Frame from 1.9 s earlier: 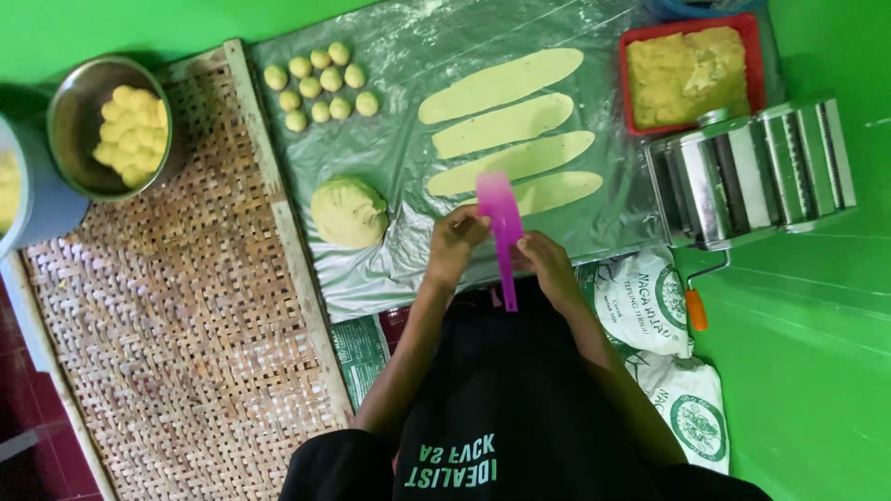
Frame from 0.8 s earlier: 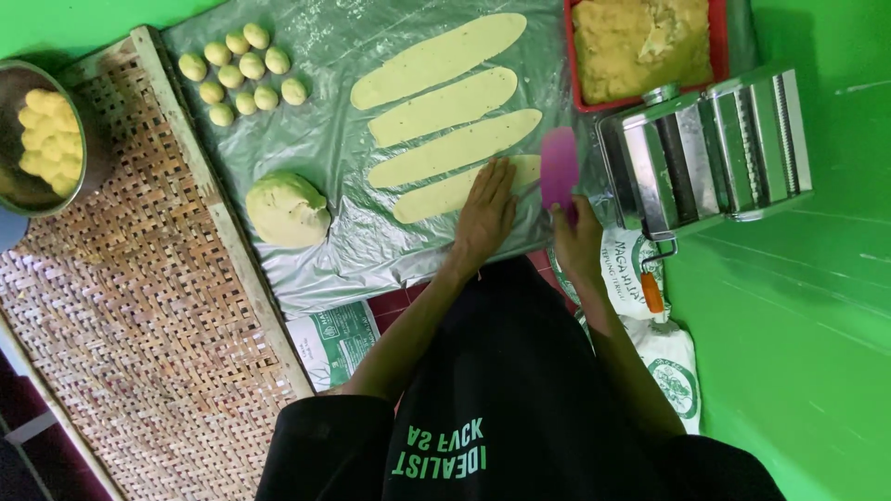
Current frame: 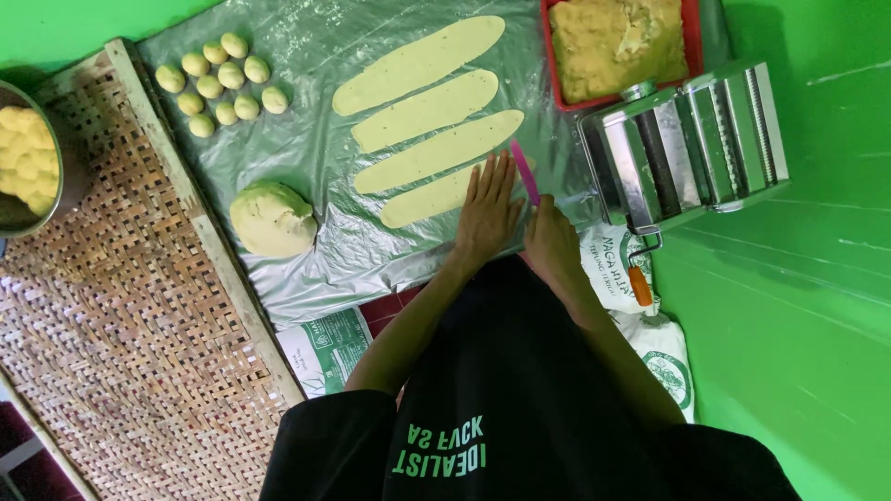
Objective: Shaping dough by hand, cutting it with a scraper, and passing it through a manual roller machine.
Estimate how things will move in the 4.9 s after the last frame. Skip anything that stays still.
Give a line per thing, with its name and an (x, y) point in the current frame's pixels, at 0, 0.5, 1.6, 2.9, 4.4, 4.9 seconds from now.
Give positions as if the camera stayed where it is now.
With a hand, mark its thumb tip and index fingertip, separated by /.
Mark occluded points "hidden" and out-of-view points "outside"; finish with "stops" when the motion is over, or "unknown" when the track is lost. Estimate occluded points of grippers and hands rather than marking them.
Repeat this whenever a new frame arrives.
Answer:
pink plastic dough scraper: (528, 178) (523, 176) (520, 179) (531, 179) (510, 182) (509, 179)
left hand: (525, 198)/(513, 158) (525, 201)/(513, 161) (521, 200)/(510, 159) (500, 205)/(492, 168) stops
right hand: (534, 212)/(539, 209) (527, 214)/(533, 212) (523, 214)/(533, 207) (536, 213)/(546, 205) (513, 217)/(523, 208) (511, 215)/(522, 214)

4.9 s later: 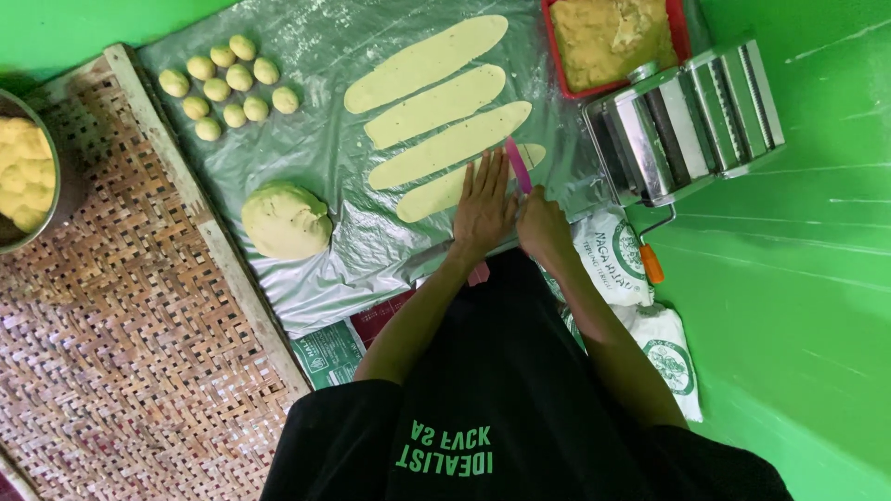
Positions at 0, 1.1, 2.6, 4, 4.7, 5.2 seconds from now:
pink plastic dough scraper: (521, 168) (521, 174) (525, 177) (528, 184) (505, 179) (505, 180)
left hand: (518, 192)/(508, 154) (514, 192)/(508, 155) (508, 188)/(499, 159) (496, 183)/(493, 158) stops
right hand: (526, 202)/(533, 203) (528, 209)/(533, 207) (531, 210)/(536, 213) (532, 214)/(537, 220) (513, 210)/(518, 215) (514, 214)/(518, 215)

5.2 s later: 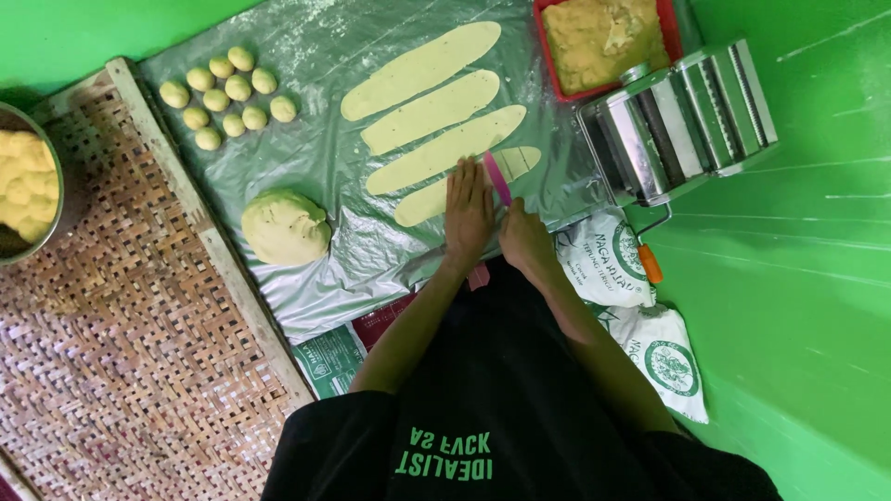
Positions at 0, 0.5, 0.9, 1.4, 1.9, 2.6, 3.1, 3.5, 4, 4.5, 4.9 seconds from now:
pink plastic dough scraper: (500, 182) (499, 181) (498, 178) (494, 171) (496, 177) (493, 173) (499, 181) (501, 184) (508, 199) (485, 188) (483, 185)
left hand: (495, 186)/(484, 162) (495, 185)/(483, 160) (495, 185)/(481, 159) (494, 184)/(480, 159) (494, 188)/(481, 162) (490, 187)/(480, 159) (483, 186)/(476, 160) (481, 186)/(475, 162) (478, 188)/(470, 162) (476, 193)/(465, 169) (479, 192)/(473, 171)

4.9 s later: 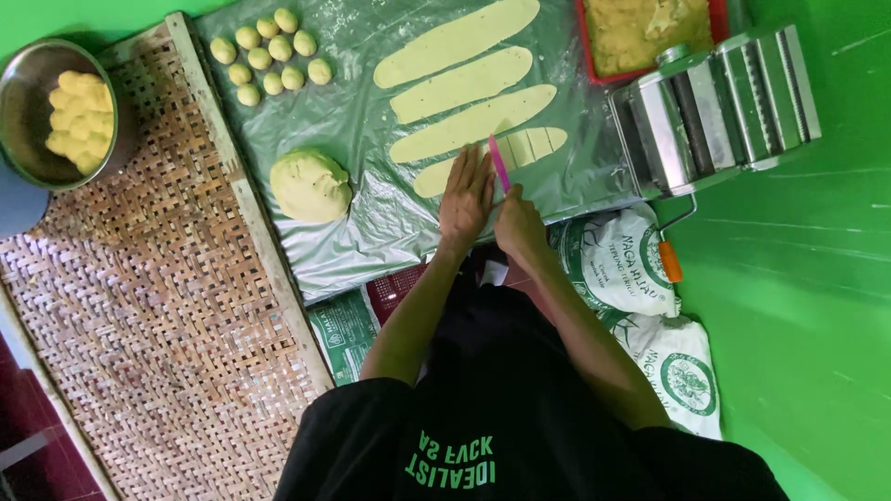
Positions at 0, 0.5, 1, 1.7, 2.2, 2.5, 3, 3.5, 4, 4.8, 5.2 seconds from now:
pink plastic dough scraper: (501, 168) (503, 173) (498, 167) (503, 167) (502, 165) (503, 168) (504, 174) (501, 174) (507, 171) (506, 160) (516, 186)
left hand: (495, 174)/(491, 152) (492, 176)/(488, 156) (490, 176)/(486, 154) (478, 175)/(475, 155) (477, 173)/(474, 153) (478, 174)/(475, 153) (478, 175)/(475, 155) (475, 176)/(472, 156) (468, 179)/(465, 158) (472, 182)/(461, 159) (479, 188)/(476, 163)
right hand: (507, 207)/(511, 201) (507, 210)/(513, 208) (504, 201)/(510, 200) (508, 202)/(514, 204) (509, 202)/(515, 200) (510, 200)/(513, 202) (508, 206)/(512, 210) (506, 217)/(513, 211) (514, 206)/(519, 204) (510, 190)/(515, 193) (520, 217)/(528, 222)

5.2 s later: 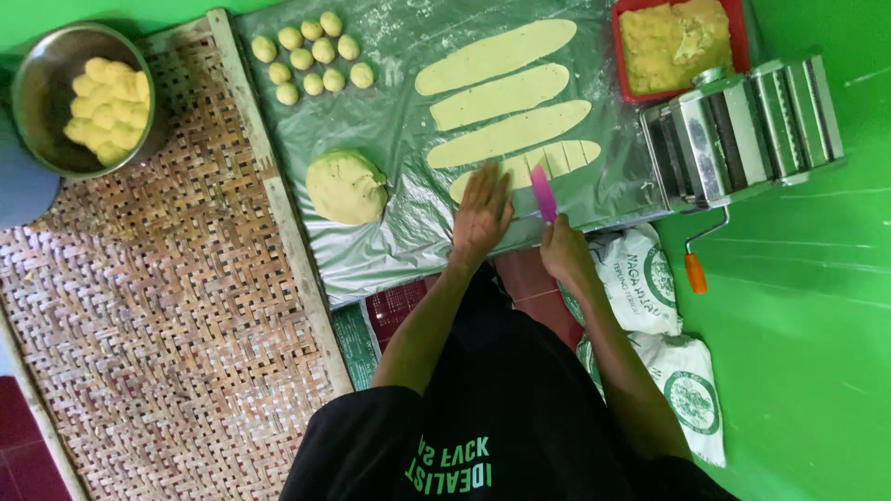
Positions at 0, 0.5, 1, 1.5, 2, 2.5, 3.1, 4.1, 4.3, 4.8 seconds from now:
pink plastic dough scraper: (544, 196) (539, 179) (537, 174) (542, 182) (520, 186) (520, 185) (520, 185) (516, 178) (519, 184) (516, 177)
right hand: (548, 227)/(554, 233) (542, 209)/(545, 217) (540, 204)/(545, 210) (548, 212)/(552, 218) (524, 216)/(529, 222) (524, 218)/(528, 221) (525, 221)/(528, 223) (517, 213)/(523, 215) (526, 218)/(528, 220) (519, 212)/(523, 212)

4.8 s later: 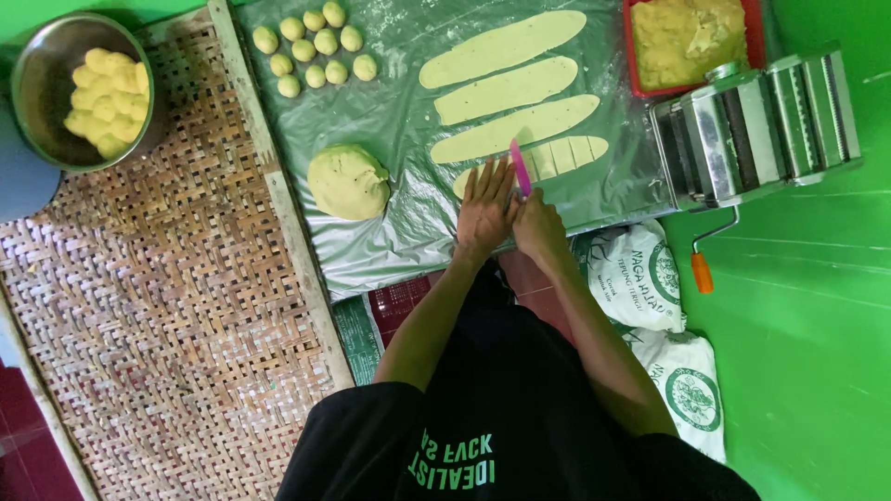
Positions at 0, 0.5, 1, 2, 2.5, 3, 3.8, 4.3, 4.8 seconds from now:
pink plastic dough scraper: (521, 170) (521, 174) (521, 174) (520, 165) (525, 172) (528, 185) (526, 182) (537, 207) (511, 194)
left hand: (517, 195)/(515, 165) (516, 195)/(514, 165) (515, 194)/(512, 163) (514, 192)/(508, 164) (515, 192)/(510, 165) (509, 191)/(504, 164) (500, 189)/(497, 164) stops
right hand: (523, 206)/(527, 206) (528, 207)/(531, 211) (526, 208)/(529, 212) (520, 200)/(528, 201) (530, 205)/(534, 208) (534, 220)/(537, 222) (532, 212)/(534, 216) (541, 237)/(545, 245) (516, 228)/(520, 230)

